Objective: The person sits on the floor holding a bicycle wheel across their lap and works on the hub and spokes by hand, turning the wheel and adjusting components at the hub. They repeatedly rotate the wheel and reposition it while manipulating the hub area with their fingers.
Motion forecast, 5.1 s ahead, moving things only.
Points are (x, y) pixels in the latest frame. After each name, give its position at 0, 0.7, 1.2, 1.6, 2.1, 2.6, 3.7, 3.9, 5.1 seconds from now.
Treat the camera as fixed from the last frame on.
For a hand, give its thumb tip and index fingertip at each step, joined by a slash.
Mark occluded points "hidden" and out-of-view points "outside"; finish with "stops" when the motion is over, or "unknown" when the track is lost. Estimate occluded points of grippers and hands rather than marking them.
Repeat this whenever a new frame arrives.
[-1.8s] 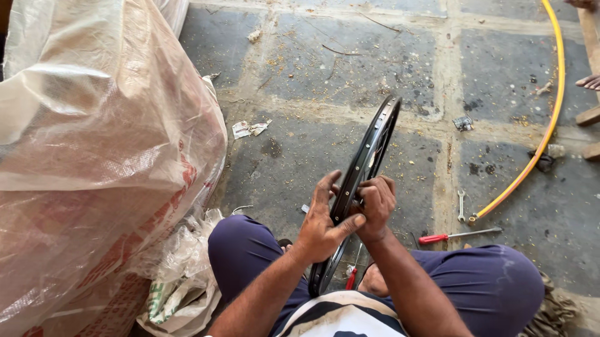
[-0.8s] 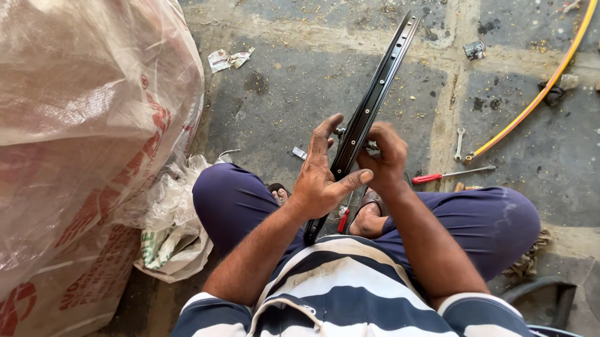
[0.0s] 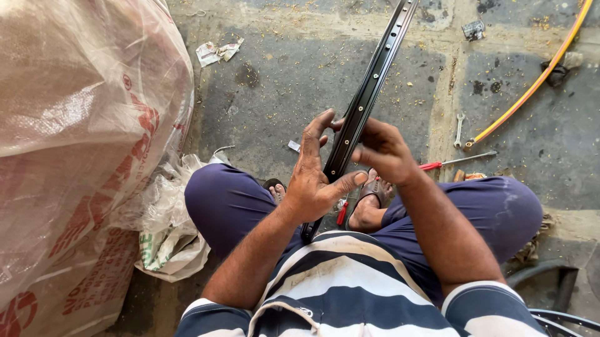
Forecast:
black spoked bicycle wheel: (356, 122) (368, 121) (357, 106) (361, 124) (343, 134) (350, 137) (361, 134) (362, 138) (358, 129)
small round metal spoke key: hidden (388, 100) (518, 151) (365, 141) (365, 144) (365, 147) hidden hidden hidden
left hand: (364, 180)/(328, 113) (369, 141)/(362, 86) (383, 100)/(320, 29) (355, 156)/(345, 96) (345, 191)/(302, 121) (360, 193)/(318, 121) (365, 197)/(326, 128) (370, 200)/(330, 129) (359, 191)/(336, 127)
right hand: (352, 149)/(342, 124) (395, 113)/(396, 100) (500, 167)/(531, 157) (361, 156)/(373, 141) (348, 145)/(344, 136) (340, 144)/(359, 134) (363, 163)/(364, 139) (353, 149)/(366, 121) (343, 155)/(339, 142)

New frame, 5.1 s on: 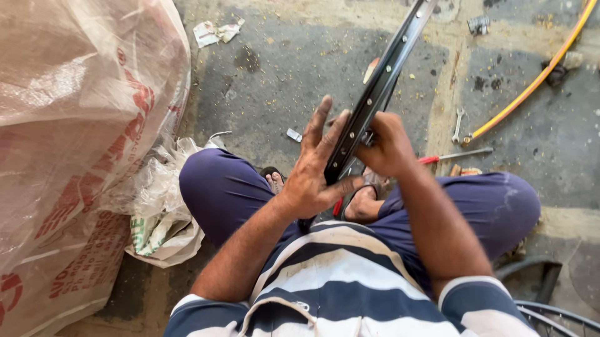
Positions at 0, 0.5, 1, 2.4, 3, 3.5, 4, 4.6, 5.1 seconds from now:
black spoked bicycle wheel: (364, 117) (357, 114) (368, 113) (363, 123) (359, 123) (365, 124) (377, 124) (369, 122) (362, 123)
left hand: (360, 180)/(342, 113) (354, 177)/(331, 112) (368, 182)/(332, 111) (364, 180)/(328, 113) (361, 177)/(327, 112) (367, 180)/(333, 114) (373, 189)/(338, 118) (368, 185)/(333, 119) (363, 180)/(328, 116)
right hand: (345, 144)/(341, 130) (348, 143)/(345, 118) (388, 144)/(379, 120) (354, 136)/(368, 123) (363, 130)/(349, 114) (348, 117)/(374, 118) (388, 155)/(366, 129) (344, 142)/(344, 124) (354, 150)/(348, 122)

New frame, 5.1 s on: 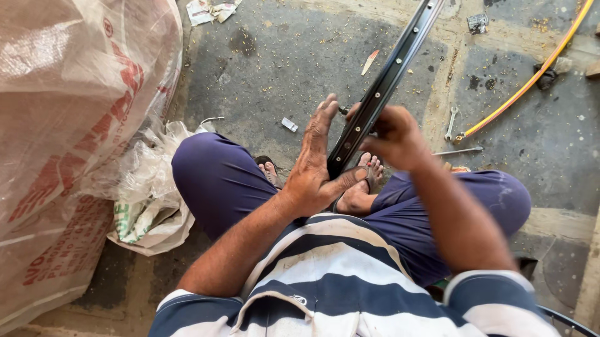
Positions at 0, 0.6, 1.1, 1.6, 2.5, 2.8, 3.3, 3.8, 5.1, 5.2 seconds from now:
black spoked bicycle wheel: (366, 114) (369, 114) (375, 124) (376, 121) (383, 123) (376, 121) (381, 126) stops
left hand: (363, 173)/(331, 105) (376, 167)/(349, 83) (352, 181)/(359, 118) (353, 186)/(338, 117) (364, 194)/(338, 123) (356, 193)/(333, 125) (378, 117)/(396, 129) (368, 125)/(387, 131) (366, 130)/(380, 128) (357, 137)/(376, 133)
right hand: (354, 142)/(349, 113) (353, 143)/(370, 124) (387, 134)/(392, 121) (374, 134)/(388, 121) (362, 117)/(378, 108) (366, 136)/(368, 116) (384, 149)/(391, 117) (372, 145)/(379, 122) (370, 129)/(393, 140) (368, 137)/(388, 141)

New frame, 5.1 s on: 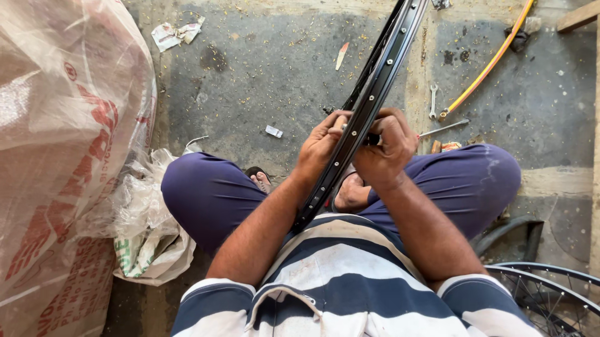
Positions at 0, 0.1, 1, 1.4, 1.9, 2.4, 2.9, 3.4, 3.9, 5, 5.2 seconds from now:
black spoked bicycle wheel: (356, 117) (357, 118) (365, 118) (363, 119) (361, 118) (355, 118) (352, 110) (340, 120) (348, 105) (342, 109) (342, 111)
small round metal spoke key: (373, 139) (375, 140) (382, 146) hidden hidden hidden hidden (342, 109) hidden (331, 117) (333, 120)
left hand: (343, 124)/(357, 119) (336, 132)/(354, 125) (345, 142)/(362, 129) (348, 128)/(365, 124) (333, 115)/(346, 117) (344, 138)/(338, 92) (334, 175)/(324, 120) (343, 139)/(337, 95) (325, 153)/(318, 116) (321, 156)/(309, 123) (317, 156)/(305, 124)
right hand: (347, 123)/(370, 129) (346, 131)/(365, 131) (352, 137)/(366, 123) (359, 147)/(354, 123) (344, 139)/(364, 128) (359, 136)/(359, 121) (356, 115)/(361, 102) (336, 117)/(346, 97) (321, 140)/(322, 110) (320, 131)/(337, 116) (320, 133)/(340, 120)

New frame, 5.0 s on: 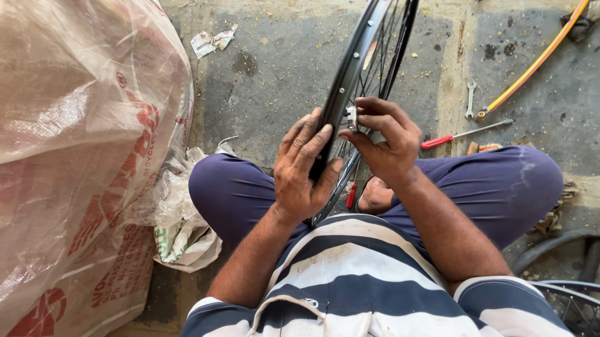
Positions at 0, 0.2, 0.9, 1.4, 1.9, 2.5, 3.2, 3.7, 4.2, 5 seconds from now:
black spoked bicycle wheel: (361, 110) (361, 112) (358, 105) (364, 104) (366, 114) (355, 109) (356, 119) (347, 118) (332, 109) (338, 101)
left hand: (340, 158)/(328, 125) (336, 158)/(324, 126) (342, 160)/(329, 126) (354, 165)/(311, 109) (341, 168)/(313, 101) (336, 167)/(298, 96) (351, 167)/(318, 104) (345, 167)/(310, 99) (336, 161)/(297, 109) (333, 155)/(307, 94)
right hand: (340, 133)/(357, 117) (341, 134)/(360, 122) (355, 128)/(354, 120) (371, 134)/(370, 114) (332, 141)/(333, 121) (320, 128)/(317, 114) (343, 102)/(346, 90) (343, 130)/(356, 116) (334, 135)/(344, 107) (339, 128)/(344, 110)

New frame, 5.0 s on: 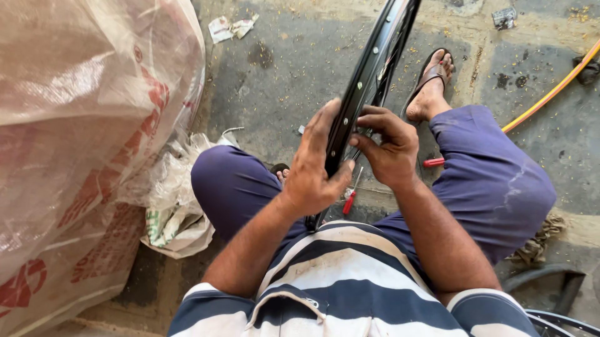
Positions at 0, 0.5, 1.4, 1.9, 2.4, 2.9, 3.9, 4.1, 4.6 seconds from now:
black spoked bicycle wheel: (361, 112) (358, 117) (366, 119) (366, 117) (375, 119) (377, 118) (369, 119) (370, 118) (363, 116)
left hand: (346, 164)/(332, 101) (360, 175)/(313, 110) (368, 179)/(322, 110) (375, 182)/(326, 109) (381, 184)/(333, 110) (385, 181)/(338, 108) (374, 182)/(324, 108) (377, 184)/(326, 110) (384, 131)/(358, 52)
right hand: (355, 138)/(362, 121) (347, 143)/(357, 123) (346, 136)/(350, 117) (362, 148)/(368, 133) (373, 152)/(358, 128) (401, 143)/(393, 125) (354, 138)/(366, 116) (346, 130)/(375, 135) (364, 143)/(368, 132)

